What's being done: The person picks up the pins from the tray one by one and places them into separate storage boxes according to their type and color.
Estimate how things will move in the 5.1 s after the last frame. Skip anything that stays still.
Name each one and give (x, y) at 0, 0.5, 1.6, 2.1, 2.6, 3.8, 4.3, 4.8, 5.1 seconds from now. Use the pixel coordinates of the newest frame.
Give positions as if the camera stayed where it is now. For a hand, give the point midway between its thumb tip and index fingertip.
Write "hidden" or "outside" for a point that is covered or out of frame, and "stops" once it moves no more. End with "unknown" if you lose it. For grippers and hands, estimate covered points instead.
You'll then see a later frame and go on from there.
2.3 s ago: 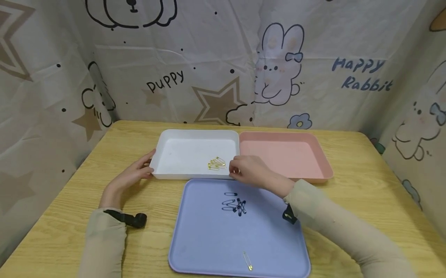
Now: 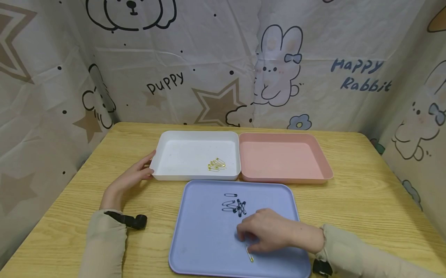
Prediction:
gold safety pin: (249, 254) (249, 252) (232, 188) (223, 168) (220, 164) stops
left hand: (156, 159) (156, 159) (156, 159) (156, 159) (156, 160) (157, 159) (157, 157) (174, 157) (189, 162)
right hand: (246, 242) (247, 241) (232, 184) (225, 167) (222, 161) (235, 157) (258, 157) (284, 160) (303, 162)

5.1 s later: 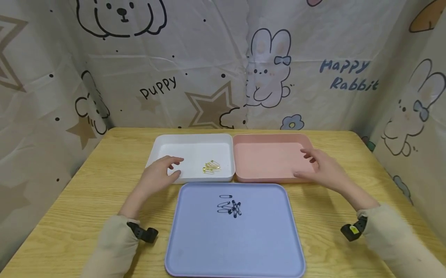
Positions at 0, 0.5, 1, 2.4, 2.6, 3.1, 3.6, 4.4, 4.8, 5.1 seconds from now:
black safety pin: (226, 196) (226, 196) (226, 196) (228, 198) (229, 198) (235, 191) (244, 177) (254, 166) stops
left hand: (183, 164) (205, 175) (220, 189) (226, 196) (227, 197) (234, 187) (242, 175) (251, 165) stops
right hand: (295, 161) (309, 165) (313, 165) stops

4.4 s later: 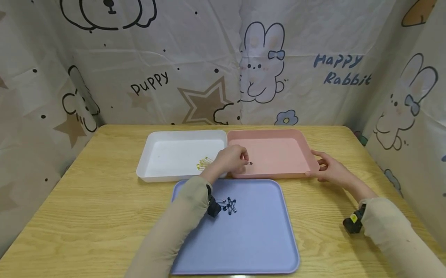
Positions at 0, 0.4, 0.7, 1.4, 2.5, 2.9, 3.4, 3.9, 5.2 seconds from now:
black safety pin: (231, 205) (231, 205) (231, 205) (231, 205) (231, 205) (231, 205) (234, 206) (236, 206) (251, 170)
left hand: (246, 162) (248, 162) (248, 161) (249, 157) (239, 176) (235, 192) (231, 202) (233, 201) (249, 167)

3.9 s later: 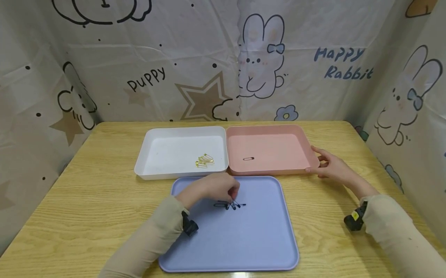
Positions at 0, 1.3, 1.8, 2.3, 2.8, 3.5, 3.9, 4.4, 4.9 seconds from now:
black safety pin: (235, 203) (250, 168) (248, 160) stops
left hand: (232, 198) (248, 164) (247, 155) (246, 153) (246, 152) (247, 152) (243, 155) (238, 167) (240, 181)

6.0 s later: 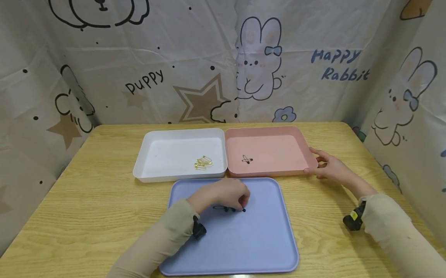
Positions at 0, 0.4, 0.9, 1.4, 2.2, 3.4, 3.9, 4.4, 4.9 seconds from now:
black safety pin: (242, 208) (244, 205) (252, 196) (252, 180) (252, 160) (248, 157) stops
left hand: (241, 207) (243, 205) (251, 196) (251, 179) (251, 161) (246, 155) (244, 154) (242, 158) (238, 167)

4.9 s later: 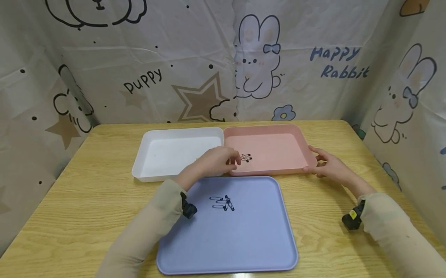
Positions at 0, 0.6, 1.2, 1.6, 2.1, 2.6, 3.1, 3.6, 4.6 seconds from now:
black safety pin: (231, 204) (231, 204) (231, 205) (234, 203) (238, 196) (244, 191) (247, 184) (249, 174) (248, 160)
left hand: (237, 166) (234, 189) (229, 202) (230, 201) (236, 195) (242, 189) (247, 183) (248, 174) (249, 159)

